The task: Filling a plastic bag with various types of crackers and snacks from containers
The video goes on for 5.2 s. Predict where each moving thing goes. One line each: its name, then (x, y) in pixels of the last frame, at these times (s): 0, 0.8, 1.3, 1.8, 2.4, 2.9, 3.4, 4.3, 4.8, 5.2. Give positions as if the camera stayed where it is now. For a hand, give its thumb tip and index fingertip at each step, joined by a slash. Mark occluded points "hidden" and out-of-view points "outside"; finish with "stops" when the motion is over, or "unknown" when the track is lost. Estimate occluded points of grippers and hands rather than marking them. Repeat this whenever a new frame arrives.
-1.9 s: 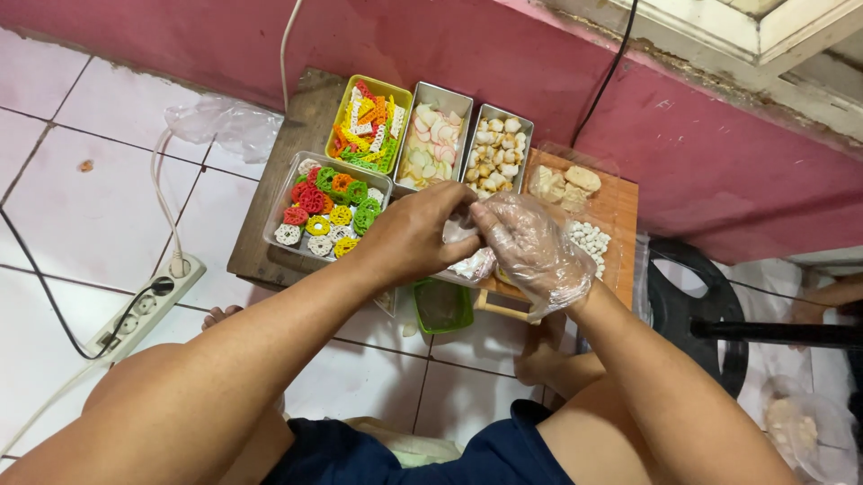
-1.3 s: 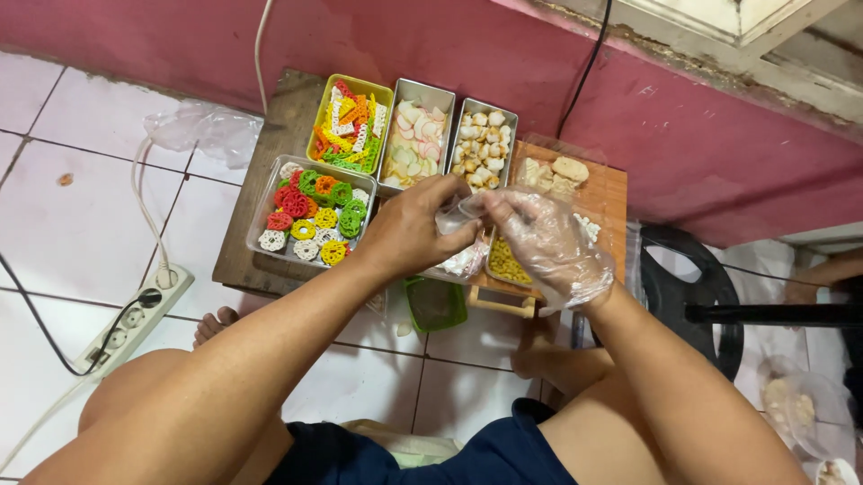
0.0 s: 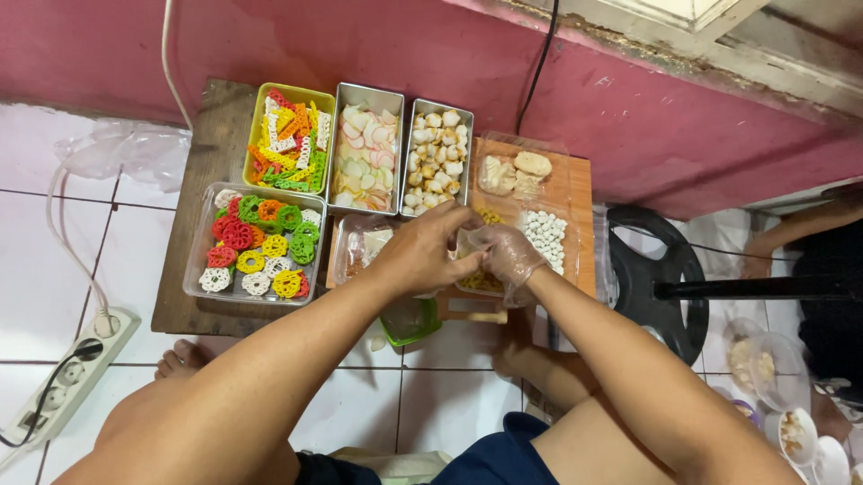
small clear plastic bag: (468, 244) (490, 232) (491, 235) (493, 236) (495, 238) (496, 239) (495, 240) (495, 240) (496, 238) (490, 229)
left hand: (480, 260)/(478, 228) (490, 256)/(482, 224) (493, 255)/(489, 220) (494, 256)/(490, 222) (495, 257)/(493, 224) (496, 258)/(494, 223) (498, 257)/(494, 224) (496, 260)/(492, 227) (495, 259)/(491, 228) (493, 243)/(486, 214)
right hand: (472, 258)/(461, 237) (514, 229)/(515, 211) (510, 237)/(507, 217) (507, 237)/(505, 215) (508, 232)/(507, 214) (510, 230)/(507, 213) (526, 227)/(508, 211) (532, 226)/(509, 211) (523, 214)/(512, 205) (482, 251)/(477, 245)

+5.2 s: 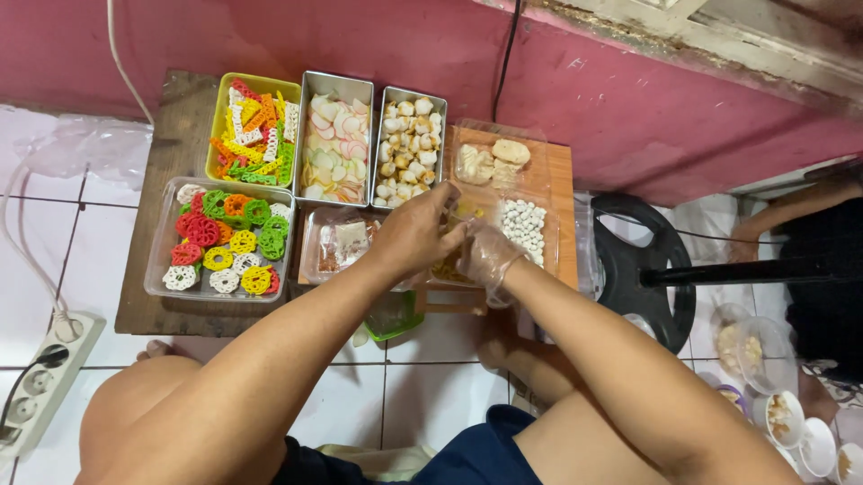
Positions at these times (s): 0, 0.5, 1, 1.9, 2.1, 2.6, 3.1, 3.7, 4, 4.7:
small clear plastic bag: (460, 218) (459, 224) (462, 232) (471, 234) (470, 233) (470, 232) (470, 232) (453, 207) (455, 212) (460, 222)
left hand: (463, 233)/(456, 204) (462, 242)/(453, 216) (461, 252)/(457, 222) (474, 257)/(468, 225) (472, 257)/(467, 226) (473, 254)/(468, 223) (471, 255)/(465, 224) (462, 221)/(451, 191) (462, 232)/(454, 196) (458, 246)/(455, 211)
right hand: (457, 242)/(453, 237) (464, 227)/(467, 228) (495, 218)/(493, 204) (486, 227)/(485, 208) (490, 227)/(486, 206) (502, 226)/(486, 206) (495, 225)/(479, 210) (456, 272)/(461, 253) (450, 255)/(446, 248) (479, 228)/(476, 208)

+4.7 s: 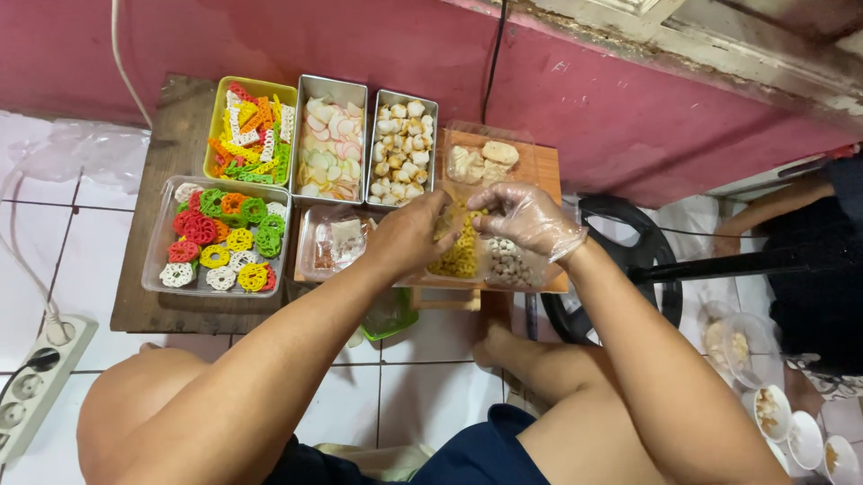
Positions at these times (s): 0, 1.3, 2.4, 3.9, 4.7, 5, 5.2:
small clear plastic bag: (453, 218) (465, 218) (406, 197) (401, 208) (353, 217) (330, 232) (311, 249)
left hand: (452, 241)/(449, 208) (461, 239)/(457, 209) (410, 222)/(407, 185) (419, 225)/(421, 195) (345, 196)/(351, 189) (331, 207)/(334, 202) (305, 227)/(305, 214)
right hand: (472, 224)/(469, 205) (486, 213)/(484, 198) (429, 204)/(425, 190) (420, 209)/(410, 197) (374, 209)/(374, 175) (356, 221)/(356, 211) (333, 243)/(333, 236)

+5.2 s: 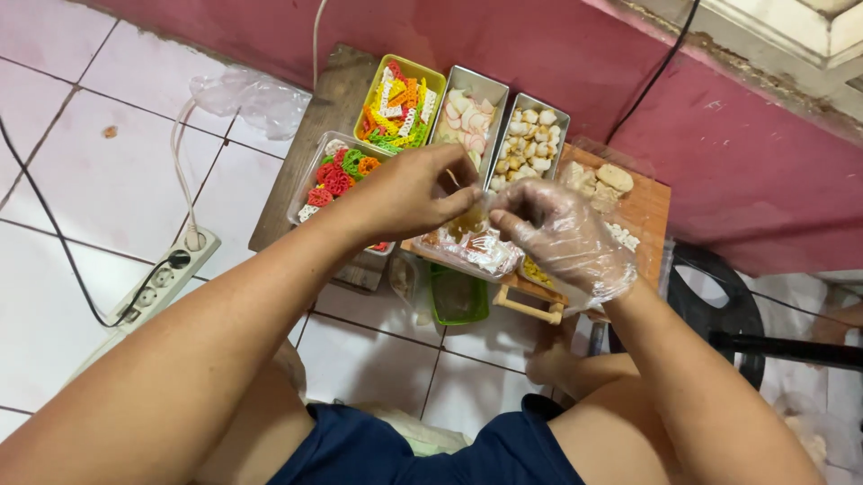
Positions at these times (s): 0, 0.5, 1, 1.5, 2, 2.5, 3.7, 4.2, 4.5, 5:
small clear plastic bag: (471, 217) (412, 276) hidden hidden hidden hidden (492, 247) (473, 252) (474, 252) (436, 304)
large clear bag of mixed crackers: (405, 278) (405, 278) (405, 278) (405, 278) (405, 278) (404, 280) (487, 240) (462, 252) (461, 254) (432, 287)
left hand: (475, 195)/(474, 185) (423, 214)/(417, 193) (422, 219)/(415, 197) (426, 224)/(418, 207) (421, 245)/(414, 228) (425, 239)/(417, 221) (470, 150)/(468, 208) (461, 155)/(452, 216) (466, 162)/(449, 226) (435, 140)/(430, 166)
right hand: (492, 216)/(492, 210) (416, 286)/(421, 284) (424, 283)/(423, 276) (525, 218)/(523, 220) (450, 304)/(449, 279) (413, 311)/(419, 311) (567, 204)/(566, 217) (546, 204)/(540, 216) (545, 197)/(539, 209) (465, 282)/(466, 287)

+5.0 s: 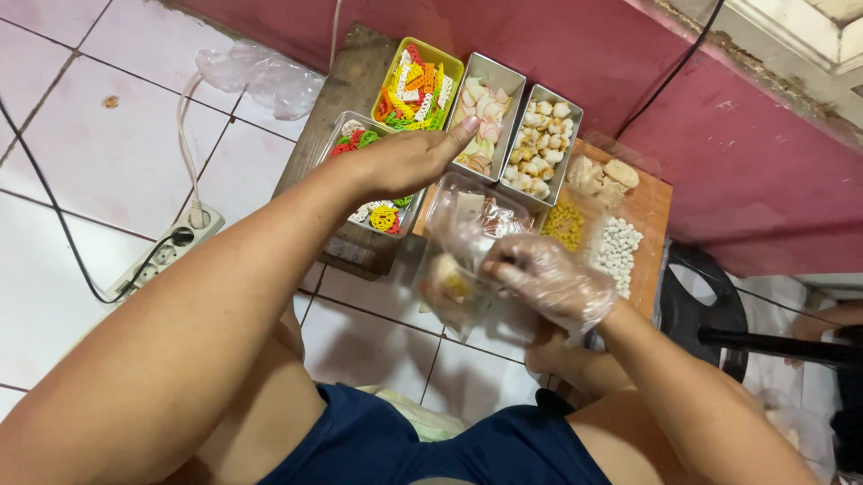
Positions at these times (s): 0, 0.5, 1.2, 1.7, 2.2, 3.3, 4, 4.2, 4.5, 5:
large clear bag of mixed crackers: (456, 267) (416, 274) stops
small clear plastic bag: hidden hidden hidden hidden hidden (453, 277) (547, 211) (559, 197) (568, 189) (561, 203)
left hand: (478, 116)/(457, 147) (476, 143)/(446, 172) (470, 168)/(441, 184) (461, 198)/(430, 191) (455, 206)/(428, 195) (456, 216)/(428, 203) (544, 214)/(545, 212) (547, 188)/(544, 186) (566, 218)/(591, 114) (566, 230)/(586, 183)
right hand: (486, 264)/(485, 270) (423, 302)/(430, 303) (427, 287)/(421, 279) (519, 288)/(516, 286) (460, 307)/(469, 306) (444, 284)/(447, 287) (567, 216)/(563, 207) (577, 214)/(565, 218) (579, 205)/(573, 207) (575, 208)/(568, 211)

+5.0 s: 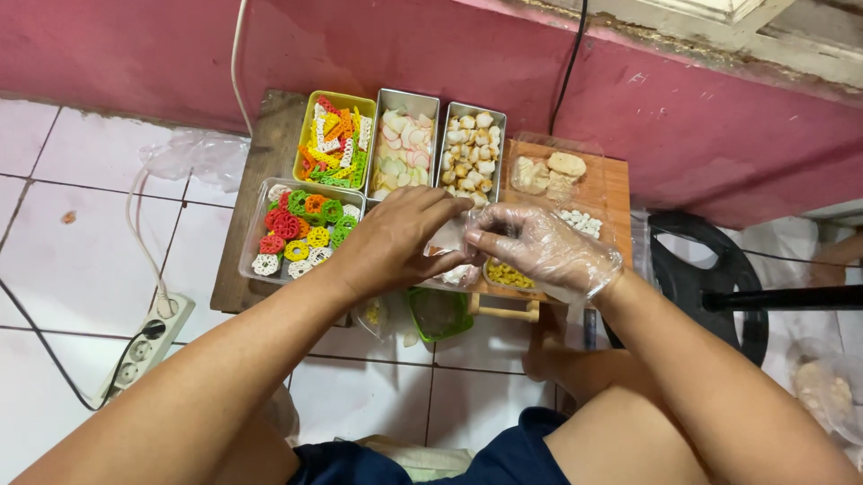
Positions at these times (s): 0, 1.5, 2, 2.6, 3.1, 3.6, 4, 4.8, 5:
small clear plastic bag: (453, 234) (476, 225) (487, 233) (522, 233) (551, 251) (583, 251) (586, 247) stops
pinch of white ball snacks: hidden hidden hidden hidden (592, 241) (606, 226) (621, 226) (628, 233) (635, 235)
left hand: (463, 261)/(470, 209) (485, 240)/(482, 209) (494, 251)/(494, 218) (528, 253)/(524, 217) (563, 268)/(568, 235) (592, 265)/(590, 234) (595, 258)/(594, 228) stops
right hand: (467, 236)/(467, 239) (565, 226)/(565, 216) (554, 274)/(554, 248) (565, 269)/(564, 256) (585, 266)/(575, 250) (594, 238)/(593, 221) (606, 240)/(606, 223) (611, 243)/(607, 227) (615, 247)/(610, 236)

